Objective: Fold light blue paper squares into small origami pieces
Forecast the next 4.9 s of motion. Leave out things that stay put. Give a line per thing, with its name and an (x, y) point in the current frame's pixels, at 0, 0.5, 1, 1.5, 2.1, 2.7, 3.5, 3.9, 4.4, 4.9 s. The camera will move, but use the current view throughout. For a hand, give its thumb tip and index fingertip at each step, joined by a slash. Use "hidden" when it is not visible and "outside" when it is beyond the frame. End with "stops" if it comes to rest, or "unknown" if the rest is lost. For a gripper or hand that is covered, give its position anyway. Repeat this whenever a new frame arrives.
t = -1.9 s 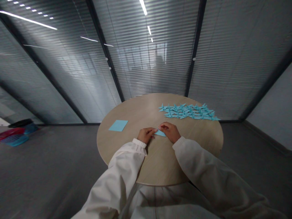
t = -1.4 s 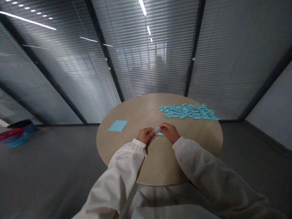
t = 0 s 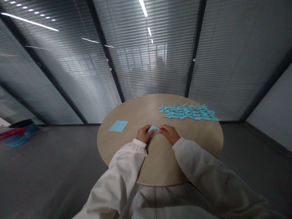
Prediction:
light blue creased origami paper: (153, 130) (154, 131) (154, 132) (154, 131) (154, 131) (157, 134) (160, 137) (159, 134) stops
left hand: (156, 130)/(154, 130) (154, 128)/(153, 128) (156, 130)/(156, 130) (155, 130)/(155, 130) (157, 133)/(154, 127) (158, 133)/(156, 133) (160, 136)/(158, 138) (160, 134)/(159, 138) (158, 132)/(158, 136) (157, 130)/(156, 133)

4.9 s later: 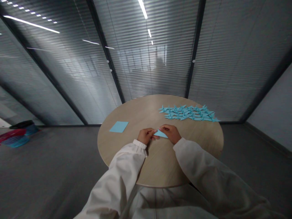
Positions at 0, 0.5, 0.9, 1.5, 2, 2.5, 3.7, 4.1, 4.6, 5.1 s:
light blue creased origami paper: (160, 134) (159, 128) (157, 128) (154, 129) (153, 130) (154, 131) (154, 134) stops
left hand: (158, 131)/(157, 134) (155, 128)/(155, 132) (153, 127)/(153, 129) (151, 126)/(151, 128) (154, 129)/(153, 127) (153, 129)/(154, 128) (156, 131)/(157, 131) (153, 128)/(153, 128) (153, 128)/(153, 127) (154, 128)/(153, 125)
right hand: (160, 129)/(159, 131) (161, 127)/(162, 130) (160, 129)/(161, 132) (159, 131)/(160, 135) (159, 133)/(159, 138) (161, 132)/(160, 136) stops

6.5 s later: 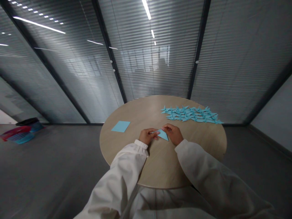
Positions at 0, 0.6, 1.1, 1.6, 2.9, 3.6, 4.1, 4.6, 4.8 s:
light blue creased origami paper: (162, 134) (161, 133) (159, 129) (156, 131) (159, 131) (158, 129) stops
left hand: (160, 133)/(160, 133) (158, 131)/(158, 130) (156, 128)/(156, 127) (156, 128)/(156, 129) (160, 133)/(160, 128) (154, 127)/(156, 128) (155, 128)/(156, 131) (153, 127)/(152, 132) (153, 127)/(153, 131)
right hand: (163, 128)/(162, 130) (163, 128)/(162, 128) (161, 131)/(161, 131) (160, 134)/(159, 135) (162, 130)/(161, 122) (165, 128)/(163, 123) (164, 128)/(163, 123) (165, 128)/(165, 123) (166, 128)/(166, 122)

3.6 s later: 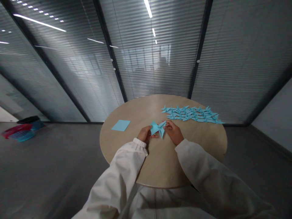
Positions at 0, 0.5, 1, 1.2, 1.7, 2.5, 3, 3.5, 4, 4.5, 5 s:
light blue creased origami paper: (158, 128) (157, 128) (157, 128) (157, 127) (157, 127) (158, 132) (161, 130) (162, 128) (160, 129) (160, 134) (162, 129)

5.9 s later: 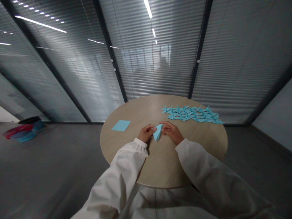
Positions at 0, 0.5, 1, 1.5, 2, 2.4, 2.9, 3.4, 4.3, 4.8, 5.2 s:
left hand: (157, 129)/(156, 130) (159, 131)/(158, 126) (160, 133)/(159, 128) (158, 129)/(157, 128) (159, 130)/(158, 130) (159, 130)/(158, 130) (158, 130)/(161, 127) (158, 130)/(161, 125) (158, 130)/(160, 124) (162, 136)/(162, 128) (161, 136)/(162, 129)
right hand: (162, 130)/(160, 123) (164, 127)/(164, 126) (163, 128)/(164, 126) (161, 130)/(163, 125) (161, 131)/(160, 130) (161, 132)/(160, 130) (160, 132)/(160, 133) stops

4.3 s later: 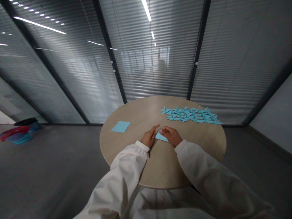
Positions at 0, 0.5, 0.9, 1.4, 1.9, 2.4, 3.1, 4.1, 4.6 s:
left hand: (158, 132)/(160, 125) (161, 137)/(162, 129) (161, 137)/(162, 130) (160, 136)/(161, 129) (160, 135)/(160, 131) (159, 131)/(158, 132) (158, 131)/(158, 129) (161, 134)/(158, 133) (159, 132)/(156, 132)

